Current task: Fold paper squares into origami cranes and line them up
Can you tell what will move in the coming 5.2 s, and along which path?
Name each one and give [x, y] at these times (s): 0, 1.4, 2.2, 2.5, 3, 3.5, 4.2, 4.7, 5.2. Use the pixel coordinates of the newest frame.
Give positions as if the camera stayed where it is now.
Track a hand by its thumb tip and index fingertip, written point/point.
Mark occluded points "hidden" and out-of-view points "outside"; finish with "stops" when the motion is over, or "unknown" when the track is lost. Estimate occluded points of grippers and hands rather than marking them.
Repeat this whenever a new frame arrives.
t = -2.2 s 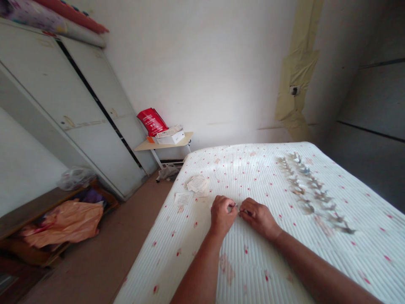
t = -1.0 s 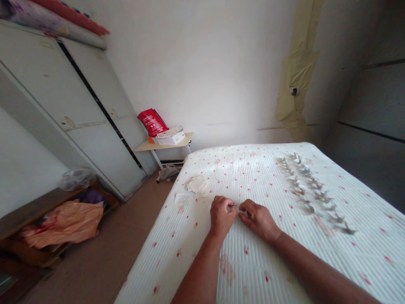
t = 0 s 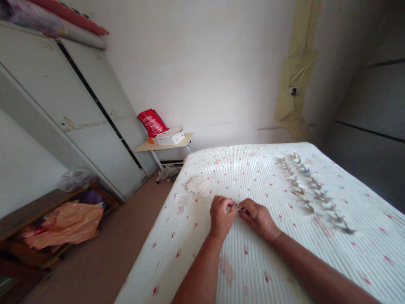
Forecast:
printed paper origami crane: [237, 207] [235, 208] [243, 212] [242, 213] [238, 209] [241, 213] [245, 213] stops
left hand: [230, 206]/[233, 208] [231, 208]/[235, 208] [238, 215]/[244, 216] [238, 215]/[244, 216] [236, 212]/[239, 205] [238, 216]/[242, 212] [240, 217]/[245, 212] [243, 217]/[247, 217] [243, 221]/[250, 221]
right hand: [243, 211]/[240, 211] [248, 213]/[241, 217] [249, 213]/[243, 212] [249, 215]/[242, 213] [248, 207]/[246, 211] [252, 217]/[248, 218] [266, 209]/[259, 209] [254, 218]/[248, 217] [253, 217]/[246, 216]

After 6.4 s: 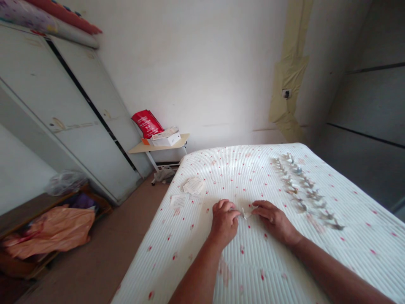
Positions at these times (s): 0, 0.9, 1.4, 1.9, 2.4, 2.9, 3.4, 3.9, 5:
printed paper origami crane: [245, 214] [240, 213] [236, 213] [236, 212] [241, 213] [238, 212] [241, 214] stops
right hand: [260, 213]/[251, 215] [244, 211]/[246, 215] [245, 213]/[245, 213] [245, 212]/[244, 212] [252, 219]/[250, 211] [277, 234]/[274, 238] [260, 222]/[248, 217] [254, 220]/[243, 215] [253, 219]/[243, 214]

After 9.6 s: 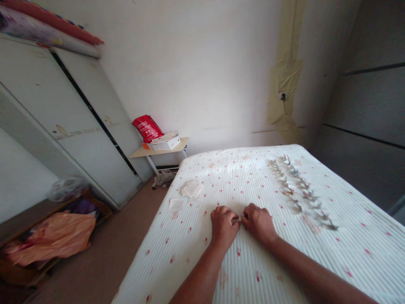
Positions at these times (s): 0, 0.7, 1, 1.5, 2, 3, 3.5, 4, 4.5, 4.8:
printed paper origami crane: [239, 219] [238, 219] [239, 219] [239, 219] [239, 220] [240, 220] [240, 218] [242, 217] [254, 219] [281, 224]
left hand: [237, 222]/[238, 220] [237, 222]/[237, 220] [237, 223]/[237, 220] [238, 222]/[238, 221] [238, 223]/[238, 221] [238, 222]/[238, 221] [239, 223]/[239, 219] [239, 220]/[240, 221] [252, 222]/[254, 221] [279, 227]/[280, 227]
right hand: [246, 215]/[246, 219] [244, 216]/[246, 218] [246, 219]/[246, 219] [244, 217]/[242, 214] [245, 215]/[247, 219] [246, 216]/[251, 217] [268, 235]/[274, 244] [276, 249]/[280, 261] [296, 258]/[295, 268] [347, 235]/[340, 234]

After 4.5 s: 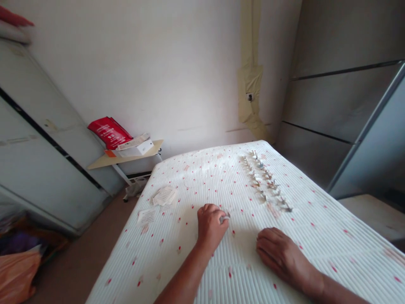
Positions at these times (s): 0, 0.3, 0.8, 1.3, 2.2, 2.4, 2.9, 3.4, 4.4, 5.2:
printed paper origami crane: [226, 217] [249, 216] [269, 211] [269, 211] [270, 210] stops
left hand: [225, 219]/[227, 219] [248, 219]/[250, 219] [267, 212]/[266, 214] [267, 213]/[266, 213] [267, 212]/[267, 210] [268, 212]/[268, 209] [267, 212]/[267, 210] [242, 217]/[243, 218] [168, 202]/[164, 194] [158, 200]/[161, 202]
right hand: [261, 246]/[261, 256] [296, 216]/[292, 216] [326, 197]/[324, 202] [315, 200]/[313, 203] [313, 201]/[311, 205] [312, 201]/[311, 204] [312, 202]/[311, 205] [318, 200]/[316, 203] [204, 239]/[201, 235] [200, 238]/[200, 238]

